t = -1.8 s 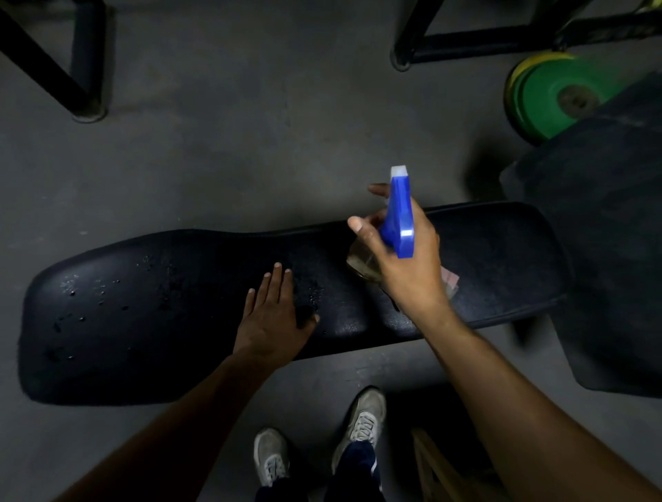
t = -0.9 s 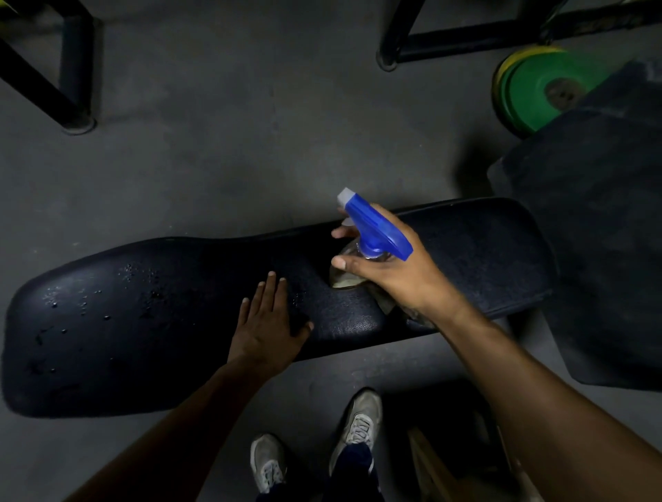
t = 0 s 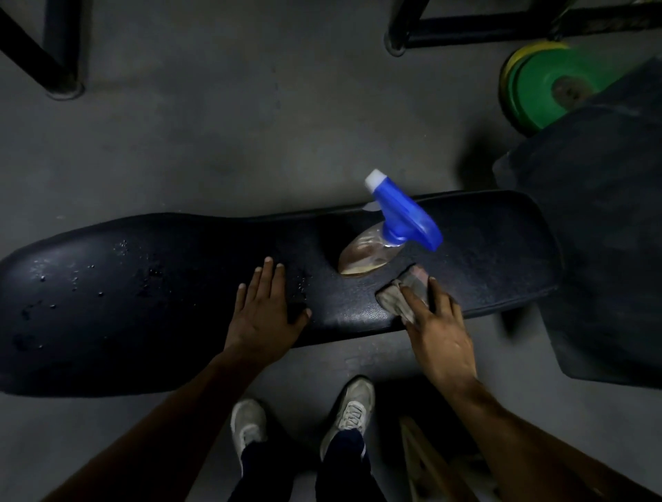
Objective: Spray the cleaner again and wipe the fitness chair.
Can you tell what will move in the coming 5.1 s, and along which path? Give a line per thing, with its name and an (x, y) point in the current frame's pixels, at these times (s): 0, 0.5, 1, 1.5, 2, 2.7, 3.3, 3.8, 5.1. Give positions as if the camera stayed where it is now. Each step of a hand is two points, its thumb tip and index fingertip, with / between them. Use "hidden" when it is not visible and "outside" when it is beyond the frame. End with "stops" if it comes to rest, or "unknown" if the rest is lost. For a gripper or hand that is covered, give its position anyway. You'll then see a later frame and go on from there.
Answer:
folded grey and pink cloth: (405, 293) (262, 308) (248, 323) (195, 340) (154, 274) (146, 258) (138, 242) (160, 265) (86, 303)
left hand: (307, 308)/(275, 261) (228, 324)/(199, 275) (186, 320)/(169, 269) (186, 313)/(165, 262) (178, 297)/(155, 249) (181, 297)/(159, 250) (178, 296)/(157, 249) (177, 295)/(158, 248) (74, 331)/(48, 285)
right hand: (408, 321)/(403, 285) (293, 328)/(284, 288) (280, 351)/(281, 309) (229, 374)/(226, 328) (210, 299)/(204, 268) (197, 293)/(192, 263) (186, 279)/(181, 252) (212, 297)/(211, 263) (164, 313)/(177, 284)

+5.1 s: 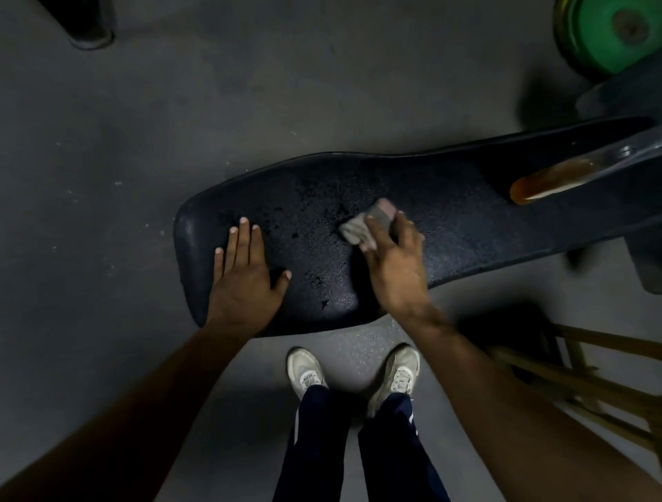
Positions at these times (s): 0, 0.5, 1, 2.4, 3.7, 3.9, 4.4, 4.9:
folded grey and pink cloth: (370, 224) (366, 209) (322, 211) (281, 240) (164, 227) (182, 213) (191, 204) (214, 247)
left hand: (286, 269)/(251, 225) (277, 265)/(242, 217) (277, 264)/(240, 218) (252, 286)/(202, 241) (268, 297)/(199, 258) (268, 295)/(198, 257) (258, 297)/(198, 259) (182, 312)/(172, 298)
right hand: (367, 246)/(371, 219) (367, 230)/(367, 205) (329, 231)/(322, 205) (295, 265)/(273, 233) (170, 237)/(158, 220) (195, 228)/(177, 207) (197, 217)/(186, 194) (233, 264)/(212, 238)

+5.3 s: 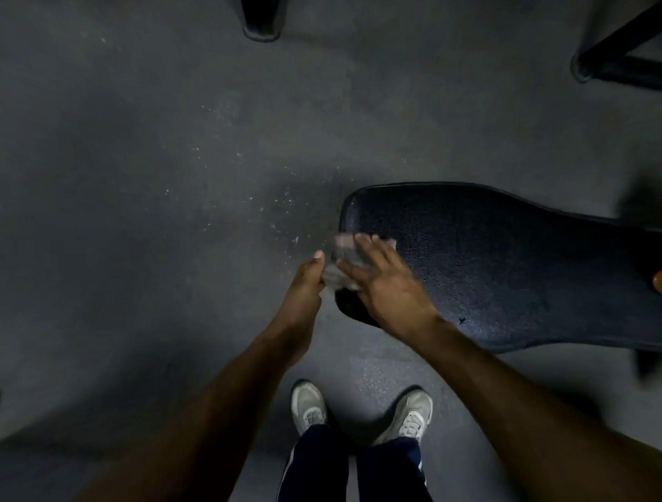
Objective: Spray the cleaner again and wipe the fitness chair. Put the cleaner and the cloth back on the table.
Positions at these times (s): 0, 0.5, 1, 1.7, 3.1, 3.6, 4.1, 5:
clear spray bottle with blue trigger head: (658, 281) (658, 281) (658, 281) (658, 281) (658, 281) outside outside outside
folded grey and pink cloth: (348, 263) (361, 277) (464, 297) (564, 302) outside (647, 341) outside outside
left hand: (322, 255)/(336, 261) (335, 257)/(357, 270) (405, 287)/(367, 263) (493, 307)/(456, 273) outside/(661, 275) outside outside outside
right hand: (358, 287)/(337, 255) (369, 300)/(352, 266) (466, 324)/(467, 290) (561, 322)/(565, 295) outside (652, 360)/(644, 336) outside outside

